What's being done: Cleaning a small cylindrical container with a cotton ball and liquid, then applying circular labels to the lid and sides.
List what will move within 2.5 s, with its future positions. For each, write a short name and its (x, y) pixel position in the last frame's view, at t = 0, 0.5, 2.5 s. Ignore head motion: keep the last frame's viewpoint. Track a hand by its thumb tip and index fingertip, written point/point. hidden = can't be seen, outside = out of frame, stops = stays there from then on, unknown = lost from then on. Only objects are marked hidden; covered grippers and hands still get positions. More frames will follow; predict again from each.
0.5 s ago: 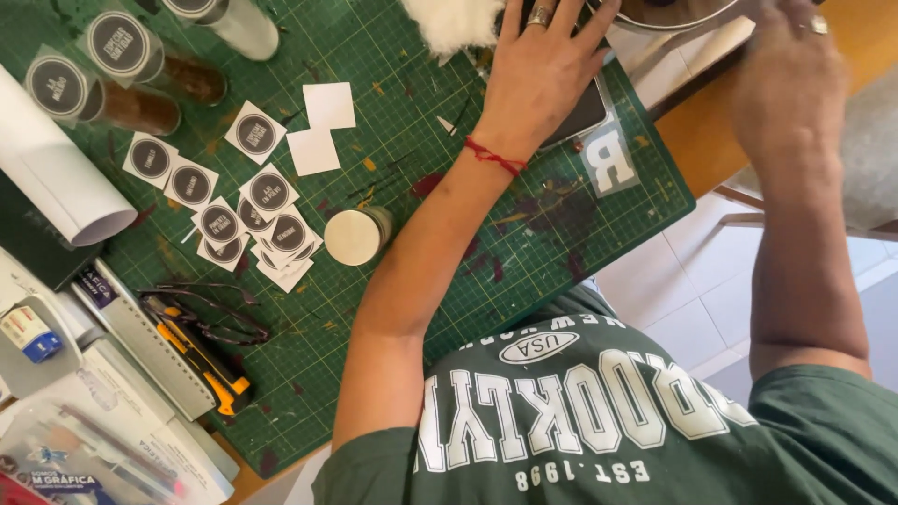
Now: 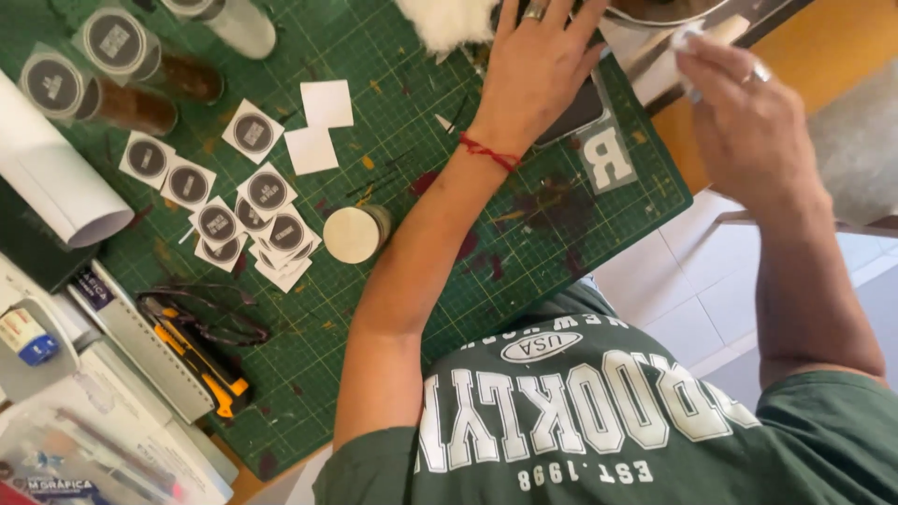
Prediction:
left hand: (607, 30)/outside (584, 16)/outside (595, 71)/(565, 8)
right hand: (712, 87)/(683, 51) (646, 35)/(618, 1) outside/(764, 1)

